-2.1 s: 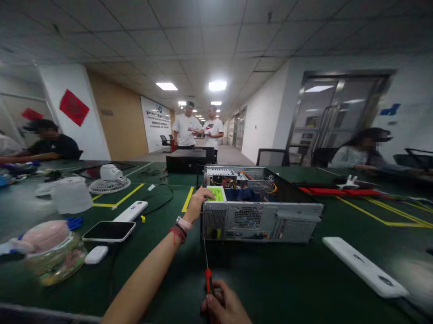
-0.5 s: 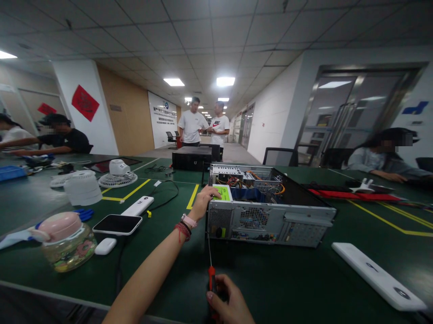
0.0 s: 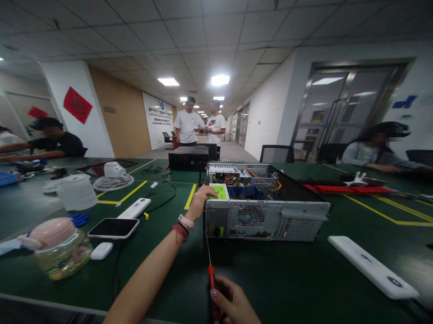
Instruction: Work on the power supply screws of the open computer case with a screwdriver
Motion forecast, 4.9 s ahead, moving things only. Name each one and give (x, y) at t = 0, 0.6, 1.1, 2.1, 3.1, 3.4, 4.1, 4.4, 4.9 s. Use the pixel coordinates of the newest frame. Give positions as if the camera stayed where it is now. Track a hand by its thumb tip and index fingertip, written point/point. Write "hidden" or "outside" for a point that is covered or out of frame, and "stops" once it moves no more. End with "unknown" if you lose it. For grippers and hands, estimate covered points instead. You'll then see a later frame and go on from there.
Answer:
red and black screwdriver: (211, 271) (211, 270) (220, 272) (236, 275) (240, 273) stops

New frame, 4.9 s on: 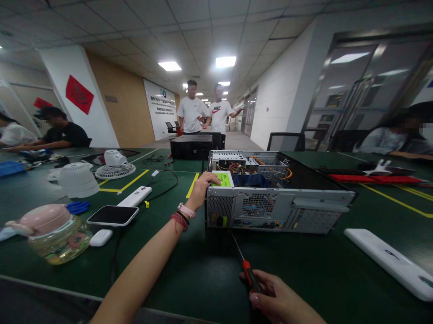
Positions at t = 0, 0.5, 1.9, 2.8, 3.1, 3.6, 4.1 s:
right hand: (249, 293)/(240, 276) (261, 290)/(245, 269) (244, 292)/(241, 278) (253, 279)/(248, 266) (247, 288)/(240, 273) (245, 288)/(241, 284) (246, 288)/(239, 273)

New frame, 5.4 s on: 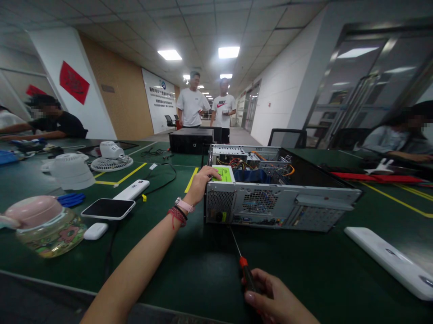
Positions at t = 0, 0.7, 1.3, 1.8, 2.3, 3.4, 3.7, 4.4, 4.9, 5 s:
right hand: (245, 293)/(243, 286) (253, 268)/(251, 260) (248, 279)/(241, 272) (239, 280)/(240, 272) (235, 279)/(242, 283) (248, 281)/(239, 279) (243, 285)/(242, 285) (242, 285)/(240, 284) stops

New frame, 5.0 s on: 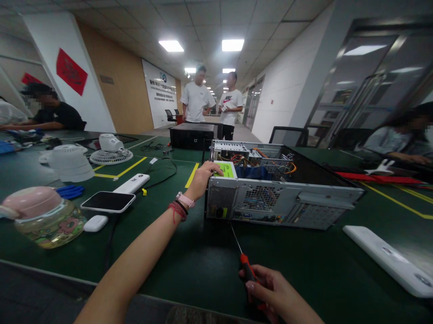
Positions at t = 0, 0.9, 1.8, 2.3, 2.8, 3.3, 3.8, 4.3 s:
right hand: (243, 279)/(239, 277) (246, 276)/(248, 264) (252, 264)/(247, 255) (250, 274)/(247, 260) (248, 275)/(248, 271) (249, 274)/(248, 269) (248, 274)/(251, 279) (249, 272)/(245, 269)

